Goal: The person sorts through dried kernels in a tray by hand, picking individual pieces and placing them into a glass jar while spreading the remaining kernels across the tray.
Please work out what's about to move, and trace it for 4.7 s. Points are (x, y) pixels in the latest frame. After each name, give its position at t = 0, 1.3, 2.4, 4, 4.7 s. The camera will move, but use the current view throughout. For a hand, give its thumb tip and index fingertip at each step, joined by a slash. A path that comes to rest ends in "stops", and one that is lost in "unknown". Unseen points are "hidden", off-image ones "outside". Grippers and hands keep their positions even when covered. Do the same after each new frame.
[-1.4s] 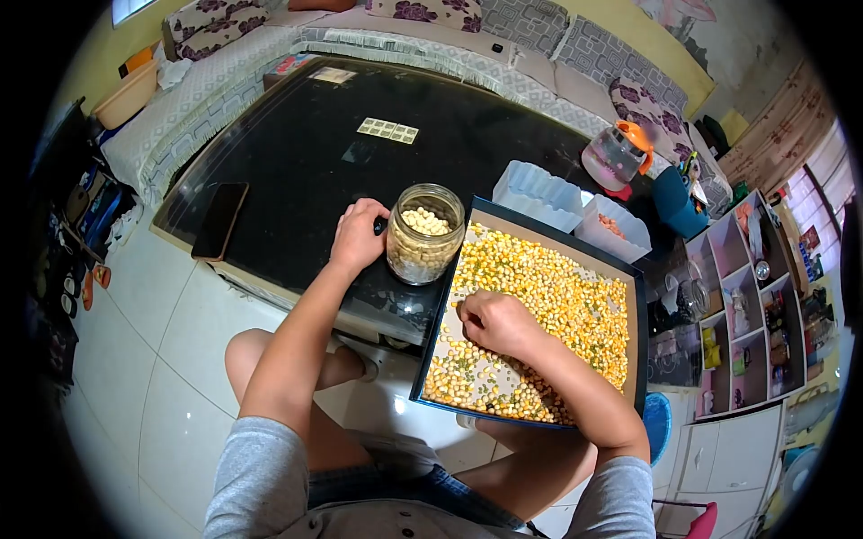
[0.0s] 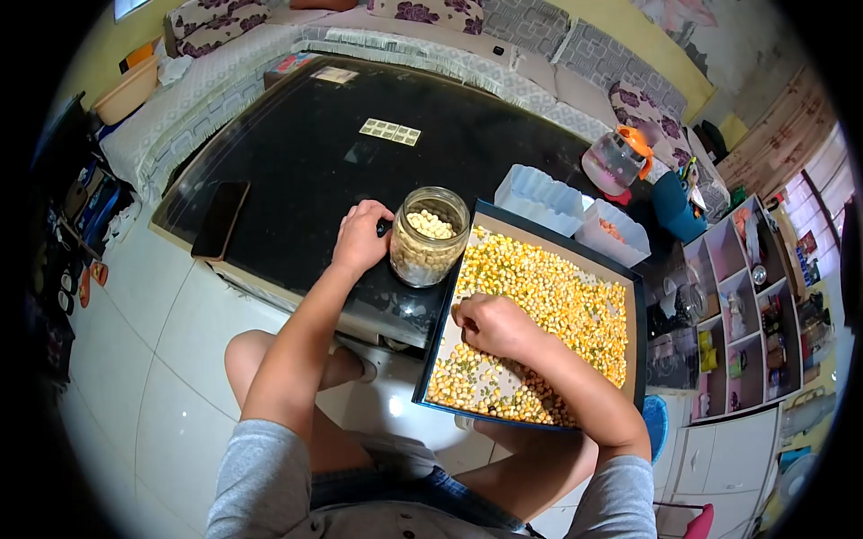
right hand: (470, 326)/(464, 321) (480, 337)/(475, 331) (462, 345)/(459, 337) (454, 327)/(453, 319) (462, 227)/(460, 221)

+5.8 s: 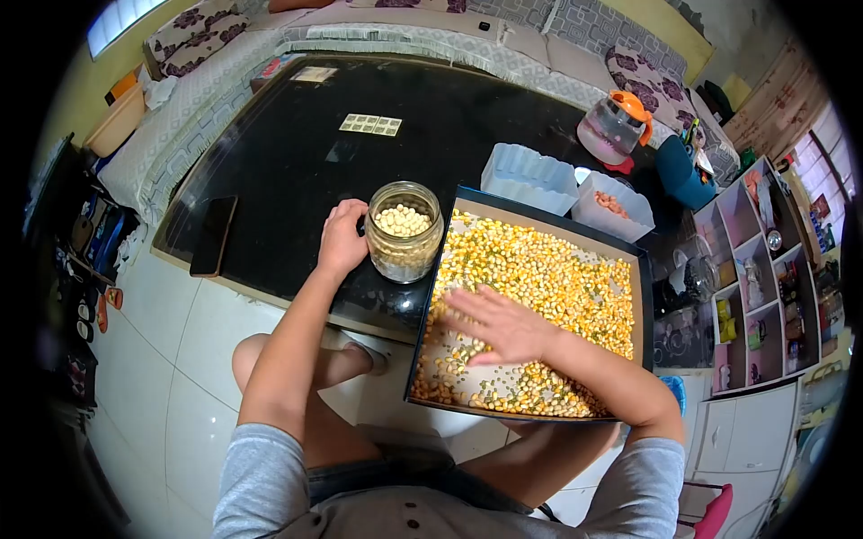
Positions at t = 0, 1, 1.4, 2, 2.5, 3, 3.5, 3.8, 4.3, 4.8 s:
mixed dried corn kernels and beans: (537, 307) (553, 293) (551, 302) stops
small black bean: (490, 329) (490, 329) (490, 329) (490, 329) (491, 328) (632, 288) (729, 249) hidden hidden hidden
right hand: (467, 364)/(444, 318) (484, 318)/(480, 266) (513, 306)/(508, 273) (498, 327)/(497, 324) (498, 328)/(497, 323) (504, 327)/(501, 322) (721, 257)/(721, 252) (719, 265)/(720, 262) (551, 289)/(547, 282) (482, 290)/(479, 284)

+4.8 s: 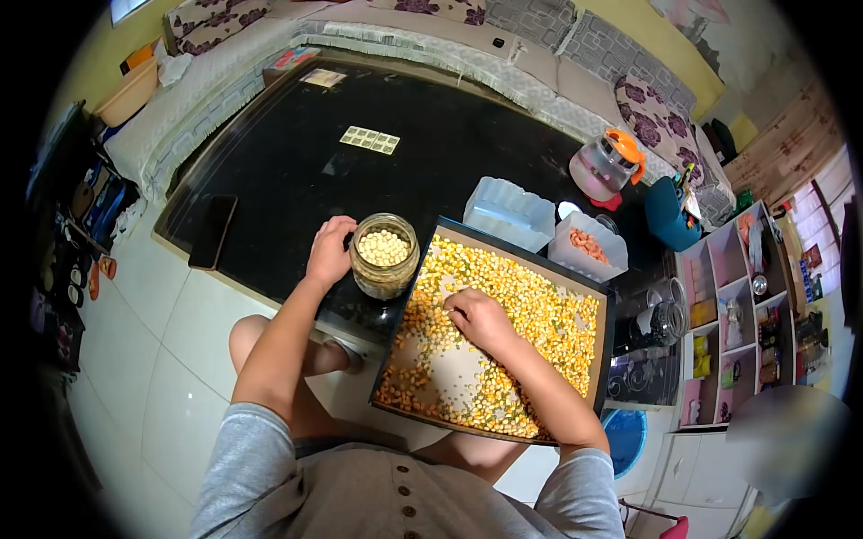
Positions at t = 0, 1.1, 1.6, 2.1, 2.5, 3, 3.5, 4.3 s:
right hand: (451, 314)/(449, 307) (447, 303)/(442, 301) (447, 306)/(445, 304) (437, 309)/(433, 303) (435, 308)/(434, 308) (431, 235)/(437, 237) (429, 275)/(431, 272) (423, 309)/(422, 303)

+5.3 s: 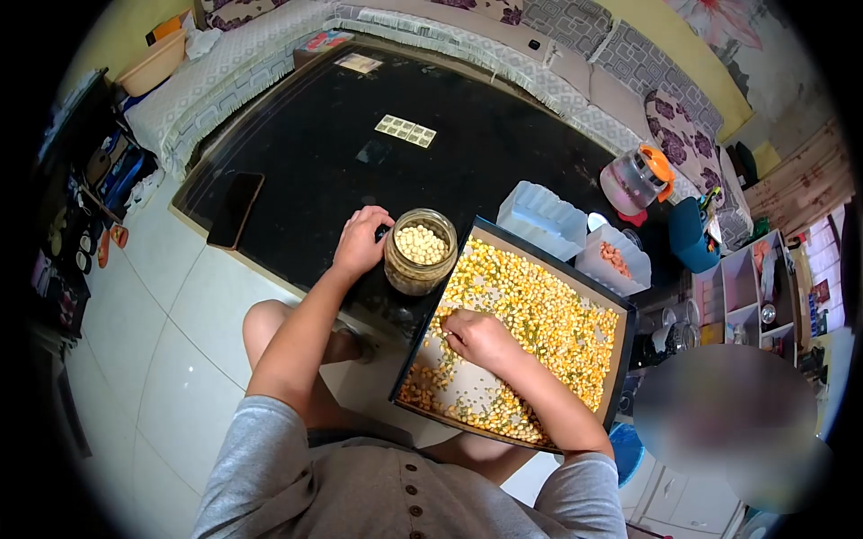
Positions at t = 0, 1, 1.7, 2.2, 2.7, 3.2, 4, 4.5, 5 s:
right hand: (452, 336)/(453, 331) (464, 283)/(467, 281) (458, 322)/(457, 314) (459, 323)/(454, 317) (476, 337)/(473, 333) (487, 333)/(485, 330) (472, 342)/(468, 338) (441, 244)/(436, 235) (474, 343)/(472, 335)

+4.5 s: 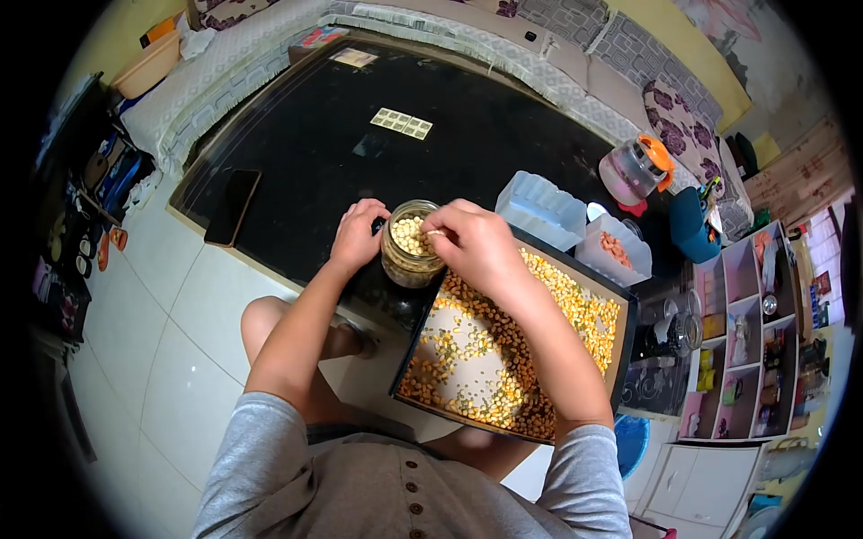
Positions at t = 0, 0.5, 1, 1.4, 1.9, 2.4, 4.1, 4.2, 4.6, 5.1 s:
pale soybean: hidden hidden hidden hidden (469, 335) (424, 232) hidden hidden hidden hidden
right hand: (437, 235)/(432, 226) (474, 336)/(472, 327) (483, 341)/(482, 335) (486, 335)/(486, 330) (472, 337)/(474, 332) (439, 233)/(439, 223) (465, 360)/(458, 357) (468, 357)/(461, 353) (480, 294)/(479, 291) (462, 261)/(458, 251)

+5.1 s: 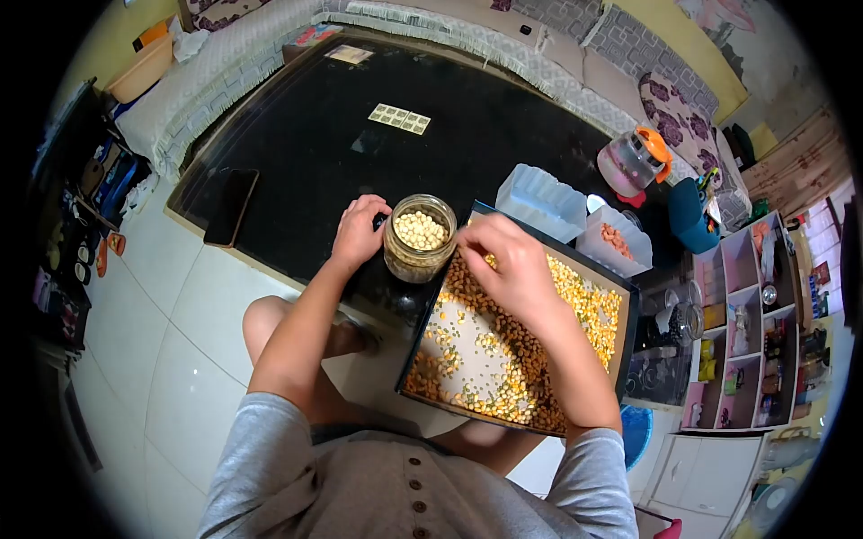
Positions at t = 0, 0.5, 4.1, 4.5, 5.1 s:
right hand: (466, 254)/(462, 244) (488, 342)/(484, 333) (461, 326)/(459, 325) (444, 221)/(443, 214) (434, 352)/(433, 347)

